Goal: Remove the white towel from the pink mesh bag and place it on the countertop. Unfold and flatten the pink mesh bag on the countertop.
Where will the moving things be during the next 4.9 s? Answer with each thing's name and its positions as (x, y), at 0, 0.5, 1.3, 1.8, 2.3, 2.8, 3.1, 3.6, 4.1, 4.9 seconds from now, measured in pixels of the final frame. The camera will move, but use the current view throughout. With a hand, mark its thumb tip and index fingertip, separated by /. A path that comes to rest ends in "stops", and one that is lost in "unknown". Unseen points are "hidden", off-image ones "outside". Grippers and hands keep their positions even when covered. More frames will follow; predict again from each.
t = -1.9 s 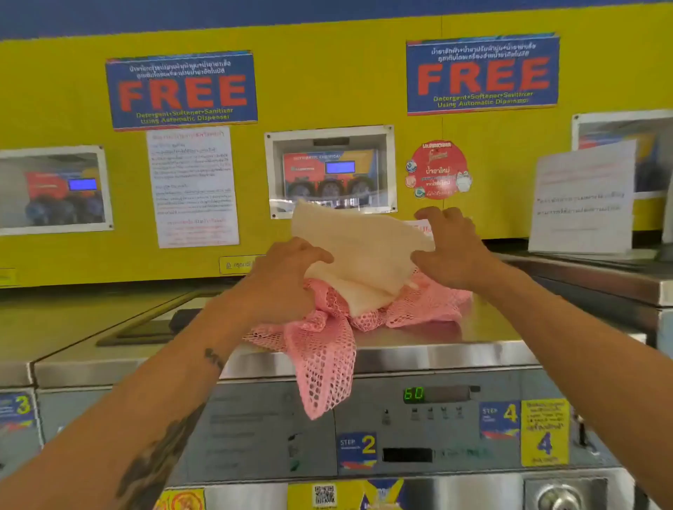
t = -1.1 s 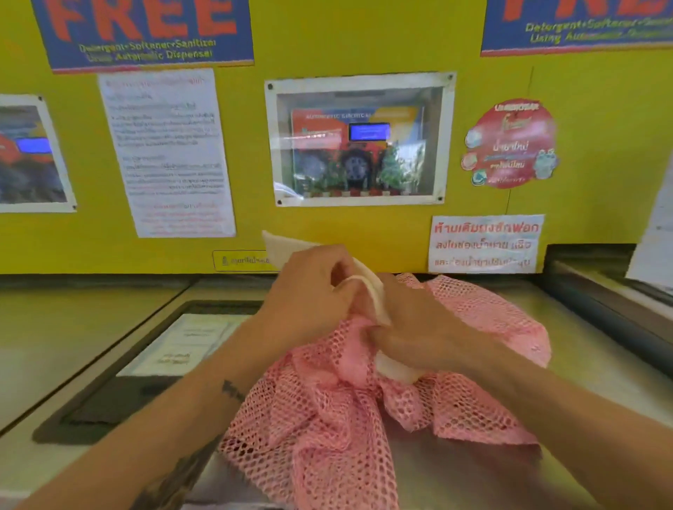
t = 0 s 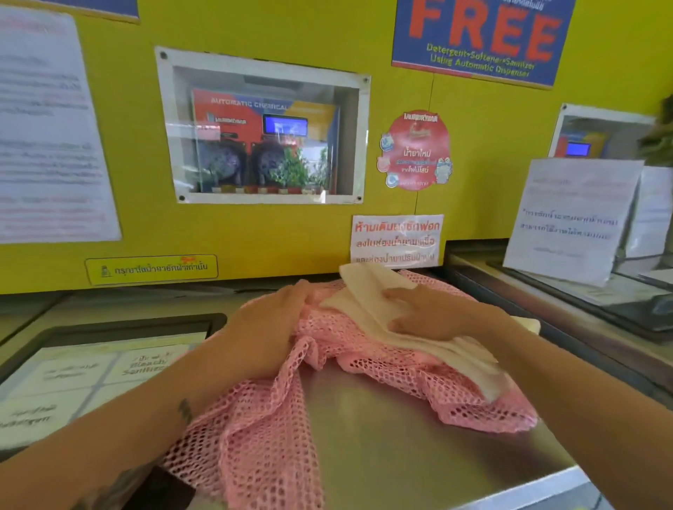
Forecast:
white towel: (431, 326) (253, 333) stops
pink mesh bag: (263, 410) (266, 351) (181, 354) (87, 370) (103, 360) (117, 493) (135, 463) (86, 457) (127, 452) (42, 470)
pink mesh bag: (457, 389) (457, 389) (457, 389) (457, 389) (457, 389) (457, 389) (457, 389) (457, 389) (300, 318) (327, 313)
left hand: (316, 336)/(318, 302) (227, 270)/(226, 278) (162, 390)/(147, 348) outside (85, 396)/(107, 368) outside/(28, 464) (85, 345)/(102, 329) (55, 334)/(64, 318) (145, 360)/(153, 330) (38, 317)/(40, 318)
right hand: (392, 323)/(389, 290) (352, 314)/(338, 302) (201, 393)/(192, 322) (230, 346)/(209, 310) (156, 406)/(167, 378) (190, 357)/(173, 352) (219, 381)/(225, 340) (165, 385)/(130, 366) (341, 316)/(352, 307) (128, 342)/(147, 307)

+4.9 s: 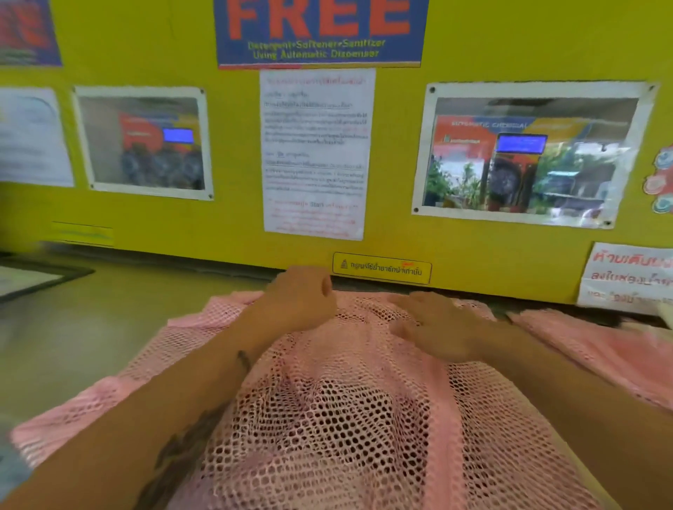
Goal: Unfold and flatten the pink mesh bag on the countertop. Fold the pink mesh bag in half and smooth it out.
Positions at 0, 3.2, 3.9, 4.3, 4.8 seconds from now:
pink mesh bag: (326, 405) (490, 509) stops
pink mesh bag: (599, 347) outside outside outside (520, 331)
left hand: (334, 291)/(331, 292) (457, 315)/(471, 308) outside (650, 363)/outside (438, 274)/(459, 260)
right hand: (389, 325)/(390, 299) (620, 378)/(602, 324) outside outside outside

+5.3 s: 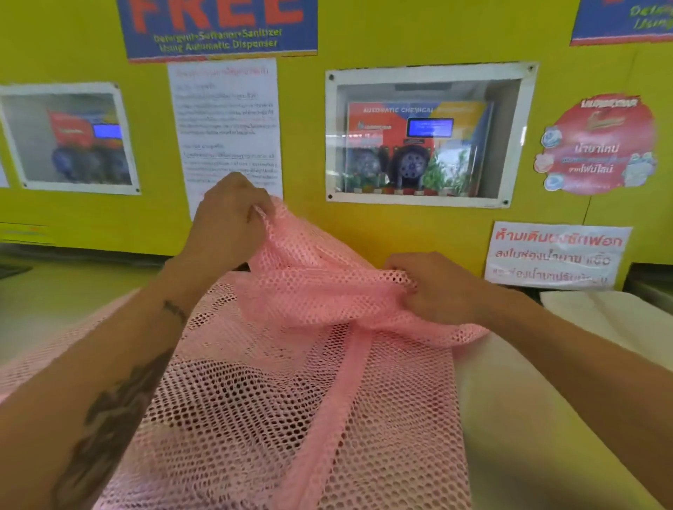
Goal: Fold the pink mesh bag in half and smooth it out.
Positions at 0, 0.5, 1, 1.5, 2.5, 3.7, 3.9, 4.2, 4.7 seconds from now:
pink mesh bag: (331, 284) (313, 365) (311, 358) (328, 340) (322, 417) (280, 381) (253, 376) (245, 370) (177, 368)
left hand: (234, 214)/(261, 217) (267, 262)/(286, 267) (310, 308)/(301, 294) (300, 410)/(322, 381) (321, 308)/(315, 308) (240, 239)/(245, 231) (171, 238)/(180, 212) (152, 313)/(129, 331) (8, 305)/(8, 278)
right hand: (401, 301)/(385, 290) (403, 312)/(386, 301) (395, 332)/(376, 317) (403, 315)/(393, 315) (407, 331)/(403, 322) (340, 342)/(336, 307) (341, 329)/(332, 301) (230, 273)/(220, 265) (202, 264)/(214, 270)

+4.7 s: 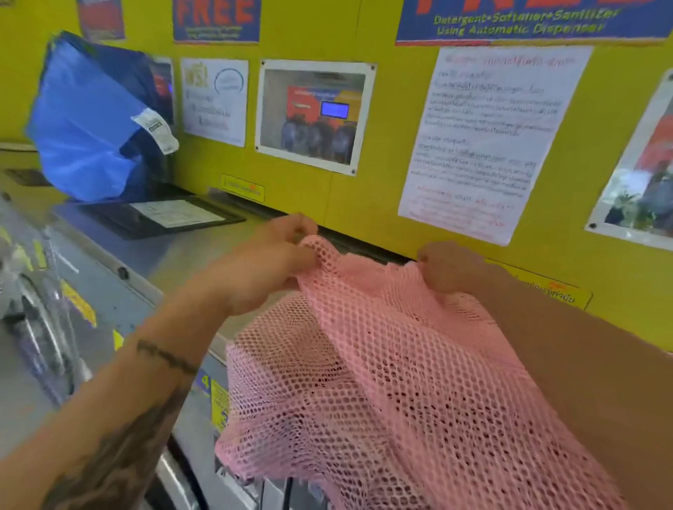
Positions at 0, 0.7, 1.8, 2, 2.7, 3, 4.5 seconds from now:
pink mesh bag: (289, 400) (289, 400) (289, 400) (289, 400) (289, 400) hidden (474, 444)
pink mesh bag: (431, 384) (387, 402) (535, 435) (542, 463) outside outside outside
left hand: (317, 274)/(324, 250) (291, 341)/(291, 317) (430, 315)/(439, 308) (549, 347)/(552, 350) outside outside outside
right hand: (422, 265)/(429, 274) (400, 294)/(391, 293) (651, 390)/(632, 360) outside outside outside outside

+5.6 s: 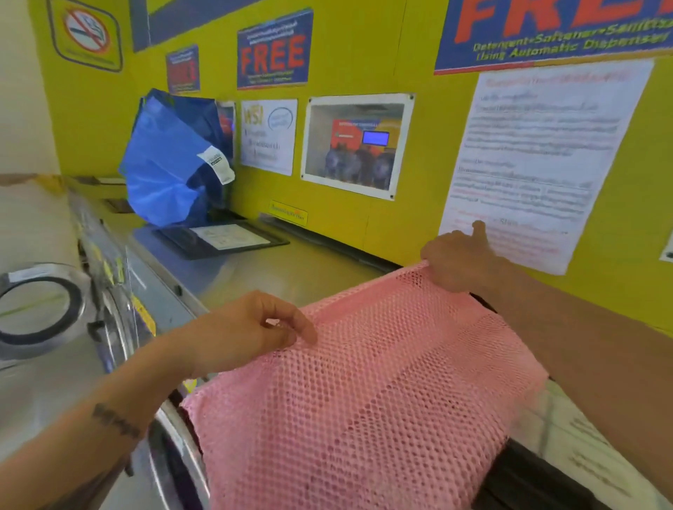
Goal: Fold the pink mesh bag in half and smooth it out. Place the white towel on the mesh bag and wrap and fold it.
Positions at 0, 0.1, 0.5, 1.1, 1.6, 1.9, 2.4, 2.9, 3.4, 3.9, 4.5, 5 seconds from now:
white towel: hidden hidden hidden hidden hidden hidden hidden hidden outside outside (499, 357) (361, 377)
pink mesh bag: (363, 394) (340, 361) (333, 356) (576, 410) stops
pink mesh bag: (368, 389) (344, 356) (337, 352) (585, 406) stops
left hand: (293, 336)/(317, 343) (280, 308)/(303, 315) (347, 329)/(350, 305) (382, 336)/(372, 312) (569, 364)/(576, 342) outside outside outside outside outside (365, 342)/(355, 288) (238, 415)/(275, 360)
right hand: (442, 262)/(440, 271) (425, 257)/(422, 259) (378, 298)/(387, 280) (429, 334)/(435, 313) outside/(662, 375) outside unknown

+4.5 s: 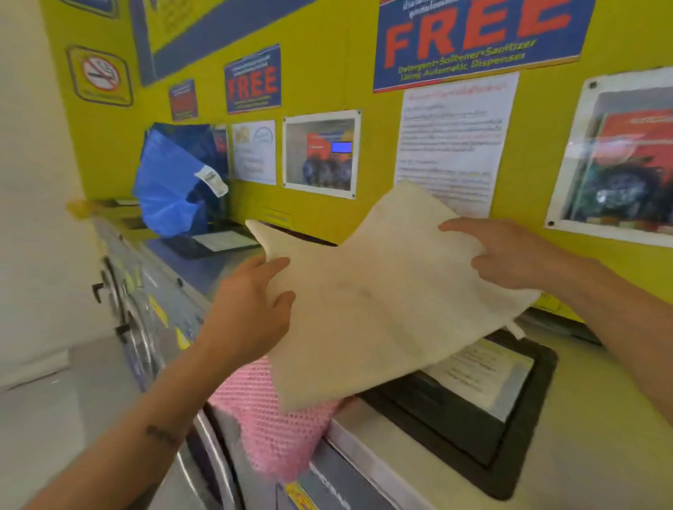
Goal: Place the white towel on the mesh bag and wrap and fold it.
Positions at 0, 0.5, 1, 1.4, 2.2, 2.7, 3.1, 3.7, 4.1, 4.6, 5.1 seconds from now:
white towel: (379, 300) (310, 335) (285, 343) (285, 343) (319, 336) hidden hidden hidden hidden hidden hidden
pink mesh bag: (273, 421) (273, 421) (273, 421) (273, 421) (271, 433) (284, 301) (338, 292) (353, 308) (349, 318) (333, 329) (316, 334)
pink mesh bag: (273, 415) (273, 415) (273, 415) (273, 415) (270, 428) (283, 296) (338, 288) (353, 303) (348, 314) (333, 325) (315, 333)
left hand: (285, 294)/(281, 260) (210, 356)/(238, 320) (229, 423)/(238, 333) (242, 401)/(247, 332) (211, 385)/(246, 380) (246, 268)/(266, 247) (319, 227)/(338, 194) (353, 290)/(347, 273) (347, 300)/(352, 279) (316, 285)/(331, 280) (259, 301)/(265, 293)
right hand: (472, 261)/(435, 226) (347, 321)/(346, 308) (290, 362)/(281, 319) (291, 435)/(268, 376) outside/(298, 399) (343, 306)/(318, 286) (386, 247)/(379, 201) (393, 294)/(396, 285) (369, 275)/(362, 255) (349, 296)/(349, 283) (346, 299)/(352, 277)

